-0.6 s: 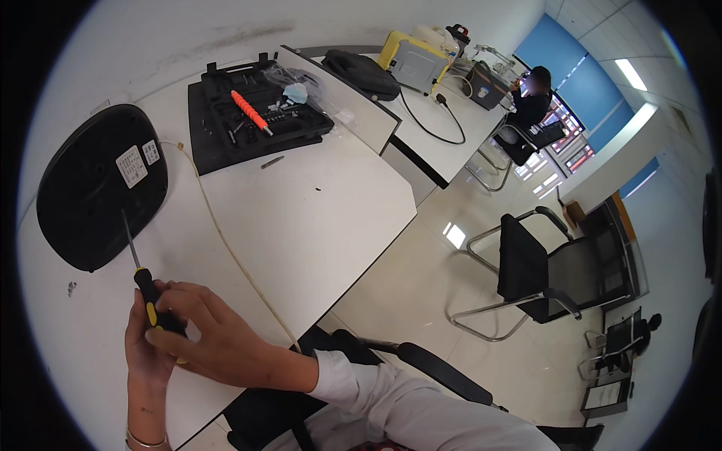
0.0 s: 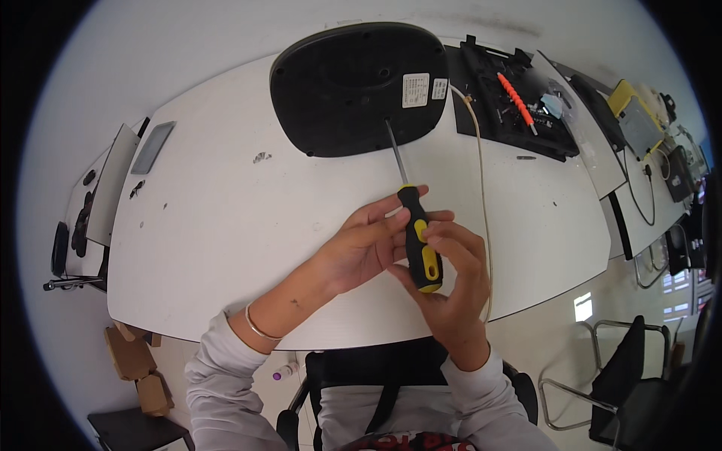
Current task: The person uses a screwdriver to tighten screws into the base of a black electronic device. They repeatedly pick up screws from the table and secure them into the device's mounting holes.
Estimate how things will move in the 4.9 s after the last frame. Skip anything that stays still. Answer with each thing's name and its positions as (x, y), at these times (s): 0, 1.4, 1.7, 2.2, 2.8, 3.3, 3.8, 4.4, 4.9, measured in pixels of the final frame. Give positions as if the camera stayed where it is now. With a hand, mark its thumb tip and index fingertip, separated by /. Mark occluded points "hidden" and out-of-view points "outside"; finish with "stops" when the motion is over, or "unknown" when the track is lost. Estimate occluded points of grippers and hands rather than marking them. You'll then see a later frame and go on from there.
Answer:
black and yellow screwdriver: (411, 203) (414, 195) (418, 199) (413, 201) (421, 199) (415, 202) (410, 205) (409, 209) (418, 217)
left hand: (406, 205)/(429, 193) (407, 216)/(437, 207) (408, 216)/(435, 206) (405, 214)/(431, 201) (411, 218)/(439, 215) (409, 226)/(436, 216) (403, 215)/(428, 204) (406, 214)/(427, 194) (411, 220)/(432, 198)
right hand: (396, 269)/(423, 249) (415, 272)/(405, 261) (412, 274)/(418, 250) (412, 272)/(420, 251) (416, 269)/(430, 255) (413, 270)/(446, 234) (393, 283)/(420, 245) (398, 278)/(403, 253) (408, 278)/(414, 269)

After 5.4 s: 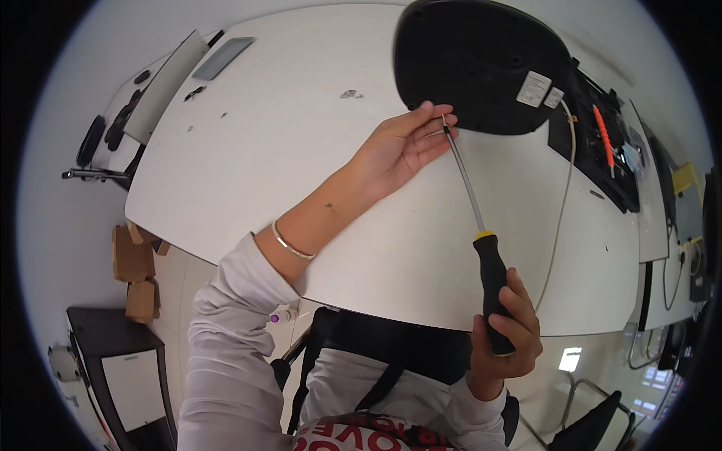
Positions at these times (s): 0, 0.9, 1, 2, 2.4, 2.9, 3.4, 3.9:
black and yellow screwdriver: (486, 242) (509, 238) (504, 241) (494, 244) (493, 240) (528, 233) (564, 222) (571, 210)
black electronic device: (479, 68) (479, 68) (479, 68) (479, 68) (479, 68) (479, 68) (475, 66) (474, 48)
small silver screw: (443, 118) (340, 96) (340, 95) (342, 96) (346, 96) hidden hidden hidden
left hand: (426, 101)/(446, 113) (335, 102)/(337, 91) (335, 100)/(334, 91) (337, 99)/(334, 99) (343, 102)/(336, 99) (339, 94)/(330, 80) (417, 114)/(395, 88) (415, 74)/(403, 73)
right hand: (465, 312)/(485, 318) (537, 299)/(551, 285) (533, 299)/(548, 287) (529, 299)/(541, 285) (527, 291)/(542, 281) (547, 299)/(559, 289) (567, 271)/(576, 271) (572, 261)/(585, 261)

